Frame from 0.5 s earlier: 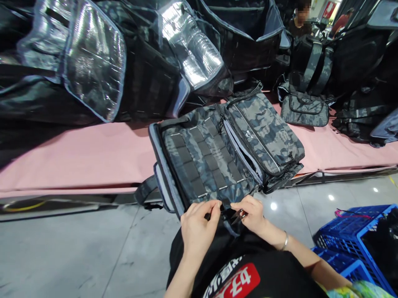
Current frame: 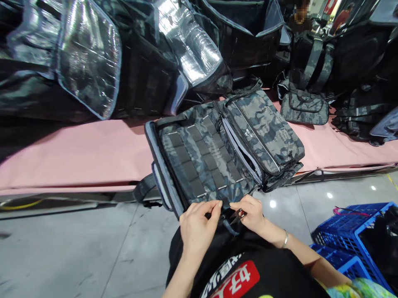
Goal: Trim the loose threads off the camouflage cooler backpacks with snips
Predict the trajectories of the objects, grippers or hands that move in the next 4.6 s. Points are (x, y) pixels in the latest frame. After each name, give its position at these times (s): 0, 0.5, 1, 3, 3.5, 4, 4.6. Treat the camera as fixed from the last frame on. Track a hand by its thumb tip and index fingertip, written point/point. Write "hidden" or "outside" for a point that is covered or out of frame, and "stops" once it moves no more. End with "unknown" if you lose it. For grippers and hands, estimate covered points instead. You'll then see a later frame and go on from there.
camouflage cooler backpack: (224, 156) (224, 155) (224, 154) (227, 180) (223, 197) (222, 204) (222, 207)
red-handled thread snips: (239, 215) (238, 214) (238, 214) (241, 223) (208, 176) (204, 178) (177, 195)
left hand: (220, 204)/(220, 207) (211, 204)/(213, 206) (216, 202)/(215, 207) (153, 151)/(160, 144) (111, 190)/(129, 198) (122, 211)/(143, 213) (130, 223)/(149, 218)
right hand: (238, 207)/(229, 208) (241, 207)/(229, 206) (239, 207)/(229, 206) (243, 229)/(235, 224) (208, 178)/(190, 155) (196, 184)/(190, 170) (172, 197)/(158, 195)

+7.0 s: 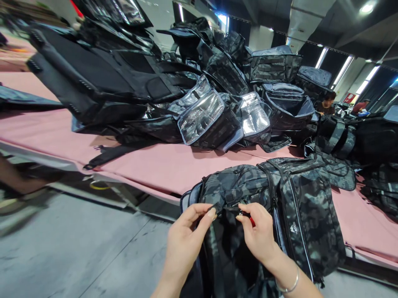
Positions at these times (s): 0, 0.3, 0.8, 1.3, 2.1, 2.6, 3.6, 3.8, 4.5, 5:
camouflage cooler backpack: (264, 233) (265, 234) (265, 233) (263, 232) (262, 225) (261, 225) (265, 225) (264, 224) (258, 226) (259, 227)
red-handled thread snips: (246, 216) (244, 217) (248, 207) (252, 201) (257, 244) (255, 244) (254, 245) (252, 244) hidden hidden
left hand: (215, 212)/(211, 212) (217, 213)/(213, 213) (221, 213)/(217, 214) (224, 213)/(221, 214) (223, 183)/(223, 182) (210, 174)/(213, 179) (249, 188)/(249, 192) (243, 184)/(245, 189) (238, 183)/(240, 185) (238, 182)/(240, 184)
right hand: (243, 215)/(237, 210) (242, 215)/(237, 209) (238, 204)/(239, 191) (243, 190)/(241, 194) (251, 239)/(243, 238) (250, 238)/(243, 237) (251, 241)/(243, 240) (250, 238)/(242, 237) (260, 177)/(261, 174) (255, 171)/(257, 170)

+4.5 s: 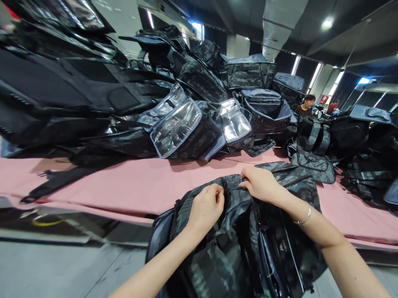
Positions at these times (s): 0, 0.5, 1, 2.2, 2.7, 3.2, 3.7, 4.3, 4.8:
camouflage cooler backpack: (243, 236) (244, 236) (246, 236) (246, 235) (247, 235) (247, 228) (247, 233) stops
left hand: (219, 193)/(222, 195) (219, 192)/(221, 194) (222, 192)/(228, 190) (220, 182)/(222, 184) (224, 191)/(226, 195) (207, 180)/(206, 183) (206, 182)/(207, 183) (205, 173)/(204, 176) (212, 180)/(213, 183)
right hand: (241, 184)/(243, 181) (237, 179)/(239, 177) (244, 180)/(247, 180) (245, 180)/(248, 180) (244, 180)/(247, 179) (242, 181)/(247, 179) (247, 188)/(251, 186) stops

